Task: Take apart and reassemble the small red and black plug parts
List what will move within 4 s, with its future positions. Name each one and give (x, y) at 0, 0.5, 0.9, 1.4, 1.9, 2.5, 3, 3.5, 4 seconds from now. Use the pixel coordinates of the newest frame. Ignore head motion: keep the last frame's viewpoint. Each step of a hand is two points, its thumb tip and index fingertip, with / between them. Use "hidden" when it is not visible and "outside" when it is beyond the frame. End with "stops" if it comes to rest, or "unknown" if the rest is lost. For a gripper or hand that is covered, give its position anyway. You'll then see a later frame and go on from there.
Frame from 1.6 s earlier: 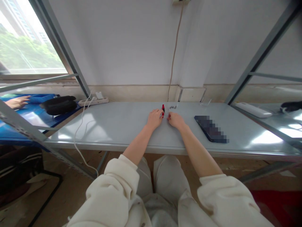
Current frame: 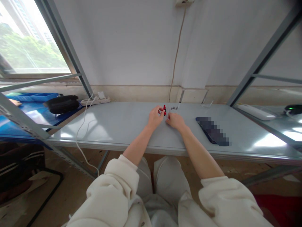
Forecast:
red plug sleeve: (162, 109) (167, 110) (167, 108) (164, 109) (137, 109) stops
left hand: (164, 111)/(164, 110) (166, 112)/(168, 108) (165, 112)/(167, 107) (166, 111)/(166, 111) (138, 111)/(137, 111) (139, 114)/(137, 113) (160, 118)/(161, 107) (162, 117)/(165, 112) (158, 115)/(158, 113)
right hand: (168, 120)/(169, 119) (166, 114)/(168, 114) (167, 112)/(169, 112) (164, 113)/(165, 113) (165, 114)/(164, 114) (166, 113)/(166, 113) (171, 117)/(173, 117) (169, 117)/(171, 117) (169, 116)/(169, 117)

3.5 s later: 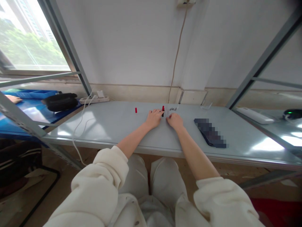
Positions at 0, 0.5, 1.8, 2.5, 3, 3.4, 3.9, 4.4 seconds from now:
black plug sleeve: (163, 115) (159, 113) (159, 114) (162, 113) (159, 113) (159, 114) (141, 110) (139, 111)
left hand: (160, 118)/(164, 113) (157, 115)/(157, 114) (157, 114)/(157, 112) (160, 117)/(163, 111) (156, 112)/(156, 111) (157, 111)/(157, 111) (141, 109)/(140, 108) (139, 109)/(139, 109)
right hand: (168, 118)/(169, 118) (167, 117)/(168, 117) (166, 118)/(166, 117) (164, 117)/(164, 117) (161, 117)/(161, 117) stops

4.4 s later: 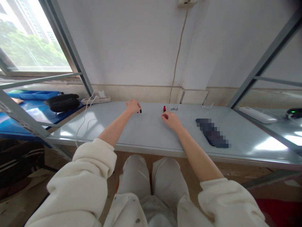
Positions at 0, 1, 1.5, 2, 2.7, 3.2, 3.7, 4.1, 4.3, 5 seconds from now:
left hand: (140, 109)/(140, 109) (148, 103)/(148, 102) (164, 117)/(166, 110) (163, 114)/(163, 113) (161, 114)/(160, 113) (160, 114)/(160, 113) (159, 112)/(158, 112) (159, 113)/(160, 108) (160, 116)/(162, 109) (159, 118)/(164, 111)
right hand: (163, 117)/(161, 117) (169, 115)/(168, 115) (170, 116)/(172, 116) (168, 116)/(169, 115) (168, 115)/(169, 115) (167, 115)/(167, 115) (165, 117)/(165, 117) stops

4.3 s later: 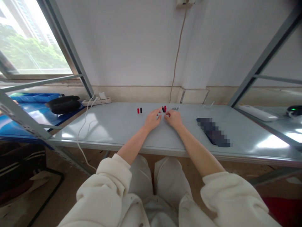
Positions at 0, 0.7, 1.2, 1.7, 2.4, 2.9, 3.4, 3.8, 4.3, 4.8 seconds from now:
black plug sleeve: (163, 110) (165, 112) (162, 115) (161, 116) (145, 111) stops
left hand: (161, 116)/(163, 109) (160, 118)/(165, 111) (161, 114)/(162, 113) (160, 113)/(161, 113) (144, 109)/(146, 109) (144, 108)/(145, 108) (143, 109)/(145, 109) (143, 110)/(145, 109) (160, 111)/(162, 108) (163, 116)/(166, 108)

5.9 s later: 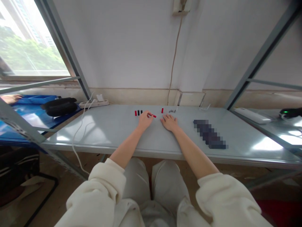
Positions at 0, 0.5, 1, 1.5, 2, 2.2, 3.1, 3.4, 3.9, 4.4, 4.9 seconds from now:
red plug sleeve: (154, 116) (155, 115) (154, 114) (151, 112) (156, 113) (157, 112) (154, 113) (148, 113) (146, 113) stops
left hand: (152, 116)/(152, 115) (152, 115)/(152, 115) (152, 113)/(150, 114) (149, 111)/(148, 112) (153, 113)/(154, 112) (154, 115)/(156, 111) (148, 111)/(150, 109) (136, 111)/(137, 109) (138, 111)/(138, 109) (155, 119)/(157, 119) (155, 119)/(156, 120)
right hand: (161, 118)/(163, 115) (161, 117)/(161, 116) (160, 113)/(161, 113) (161, 113)/(161, 114) (159, 115)/(160, 115) (160, 117)/(160, 115) (155, 118)/(156, 117) (148, 117)/(148, 117) (146, 117)/(147, 117) (164, 110)/(167, 107) (161, 112)/(162, 111)

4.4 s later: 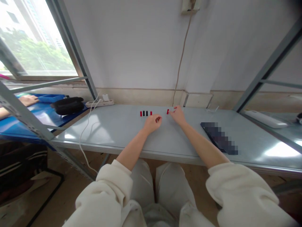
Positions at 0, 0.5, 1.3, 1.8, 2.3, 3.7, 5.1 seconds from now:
red plug sleeve: (168, 112) (168, 111) (163, 117) (161, 119) (162, 115) (161, 114) (154, 113)
left hand: (160, 120)/(162, 120) (160, 120)/(162, 121) (160, 119)/(162, 116) (160, 119)/(161, 118) (160, 115)/(159, 114) (148, 108)/(148, 110) (160, 119)/(159, 122)
right hand: (169, 111)/(172, 108) (166, 113)/(168, 112) (162, 119)/(162, 117) (162, 119)/(161, 119) (167, 118)/(166, 117) (160, 117)/(160, 117) (187, 119)/(191, 113)

